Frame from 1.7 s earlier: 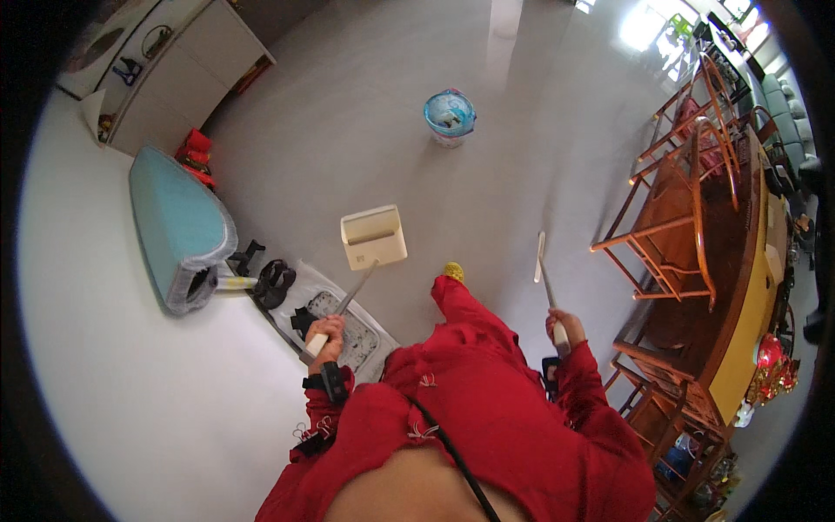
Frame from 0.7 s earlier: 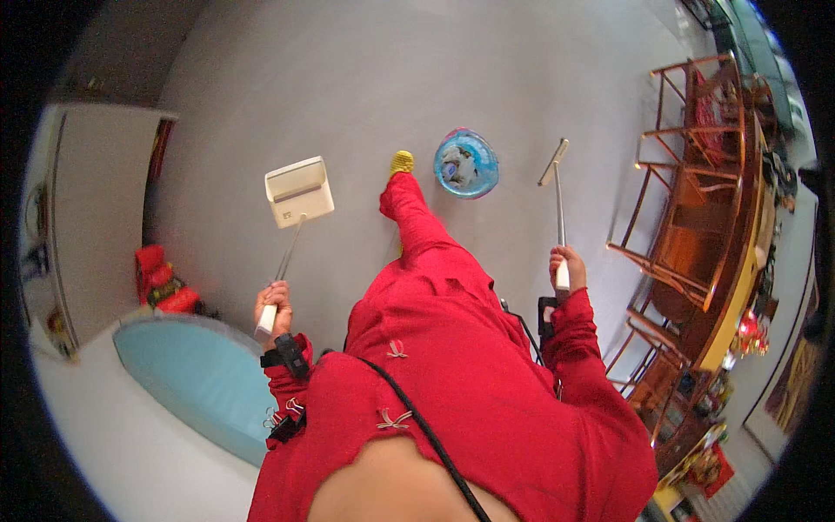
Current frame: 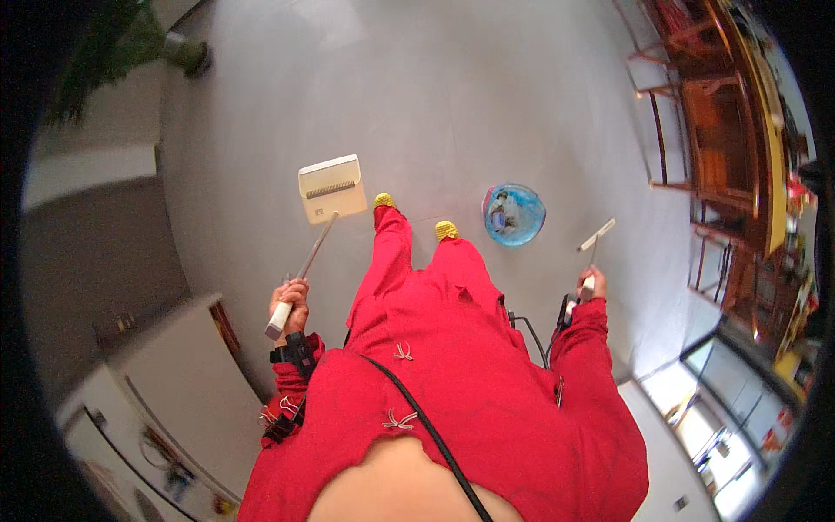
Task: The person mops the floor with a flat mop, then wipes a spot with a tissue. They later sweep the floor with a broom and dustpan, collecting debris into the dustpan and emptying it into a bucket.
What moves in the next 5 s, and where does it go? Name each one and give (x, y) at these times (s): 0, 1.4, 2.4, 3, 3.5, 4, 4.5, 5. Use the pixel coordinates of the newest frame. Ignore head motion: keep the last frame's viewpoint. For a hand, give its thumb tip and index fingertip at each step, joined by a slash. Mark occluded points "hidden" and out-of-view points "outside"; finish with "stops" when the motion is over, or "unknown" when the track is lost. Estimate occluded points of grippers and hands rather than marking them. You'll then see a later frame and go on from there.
cream long-handled dustpan: (331, 189) (339, 273) (336, 338) (379, 382) (505, 392) (516, 398) (518, 485) (525, 479)
cream broom with metal handle: (596, 235) (428, 283) (375, 349) (409, 435) (416, 440) (483, 417) (572, 403) (614, 374)
left hand: (284, 286)/(291, 282) (230, 309)/(235, 310) (263, 324)/(269, 336) (213, 413)/(225, 402) (286, 426)/(287, 403) (301, 416)/(299, 398) (275, 465)/(290, 452) (236, 459)/(250, 436)
right hand: (589, 262)/(587, 268) (357, 433)/(377, 417) (292, 478)/(315, 462) (321, 482)/(340, 473) (311, 487)/(330, 477) (311, 478)/(336, 476) (348, 471)/(373, 475) (420, 496)/(436, 495)

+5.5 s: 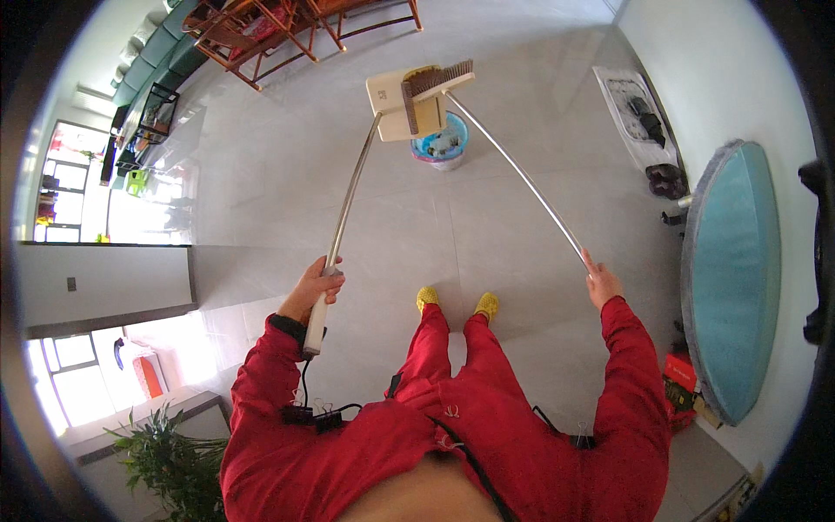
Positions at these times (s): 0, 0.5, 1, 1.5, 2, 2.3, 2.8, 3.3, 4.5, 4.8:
cream long-handled dustpan: (404, 104) (412, 110) (410, 112) (355, 105) (322, 188) (309, 191) (303, 203) (316, 189) (306, 169) (279, 177)
cream broom with metal handle: (440, 81) (450, 131) (448, 135) (452, 151) (306, 133) (271, 211) (244, 222) (259, 153) (292, 186) (271, 198)
bucket with blue liner: (440, 141) (440, 141) (440, 141) (440, 141) (440, 141) (440, 141) (440, 141) (440, 141) (461, 132) (450, 95)
left hand: (343, 278)/(344, 263) (374, 275)/(365, 264) (377, 278)/(365, 271) (347, 253)/(347, 252) (334, 233)/(353, 239) (336, 224)/(348, 228) (336, 217)/(344, 220) (329, 203)/(334, 197) (245, 221)/(254, 216) (227, 242)/(236, 235)
right hand: (591, 278)/(587, 250) (603, 281)/(589, 255) (593, 293)/(585, 267) (563, 304)/(569, 282) (414, 293)/(415, 276) (370, 290)/(375, 274) (333, 249)/(342, 235) (305, 156)/(311, 173) (477, 148)/(480, 155) (484, 109)/(485, 114)

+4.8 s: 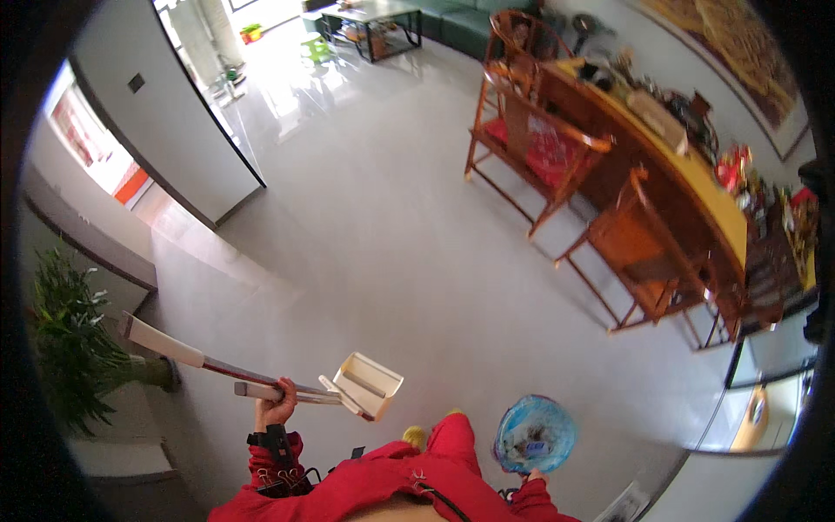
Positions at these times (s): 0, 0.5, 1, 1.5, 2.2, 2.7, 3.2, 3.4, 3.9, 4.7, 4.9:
cream long-handled dustpan: (367, 386) (317, 261) (314, 162) (354, 91) (380, 46) (372, 44) (370, 50) (367, 53) (358, 56) (353, 27) (355, 21)
cream broom with metal handle: (342, 395) (295, 278) (303, 170) (345, 93) (373, 47) (367, 44) (367, 49) (363, 50) (359, 53) (359, 28) (361, 21)
bucket with blue liner: (535, 435) (499, 260) (443, 122) (445, 79) (469, 62) (431, 40) (414, 50) hidden hidden hidden hidden
left hand: (271, 381)/(284, 380) (223, 274)/(227, 269) (259, 160)/(261, 158) (300, 88)/(303, 86) (347, 42)/(349, 42) (346, 37)/(348, 40) (350, 31)/(351, 35) (352, 27)/(353, 31) (354, 29)/(351, 35) (355, 31)/(354, 30) (354, 25)/(353, 25)
right hand: (534, 472)/(530, 475) (522, 297)/(522, 305) (471, 144)/(472, 146) (464, 92)/(466, 96) (481, 71)/(481, 72) (443, 45)/(444, 47) (419, 53)/(422, 55) (413, 57)/(415, 60) (407, 65)/(408, 66) (382, 35)/(381, 37) (359, 37)/(359, 38)

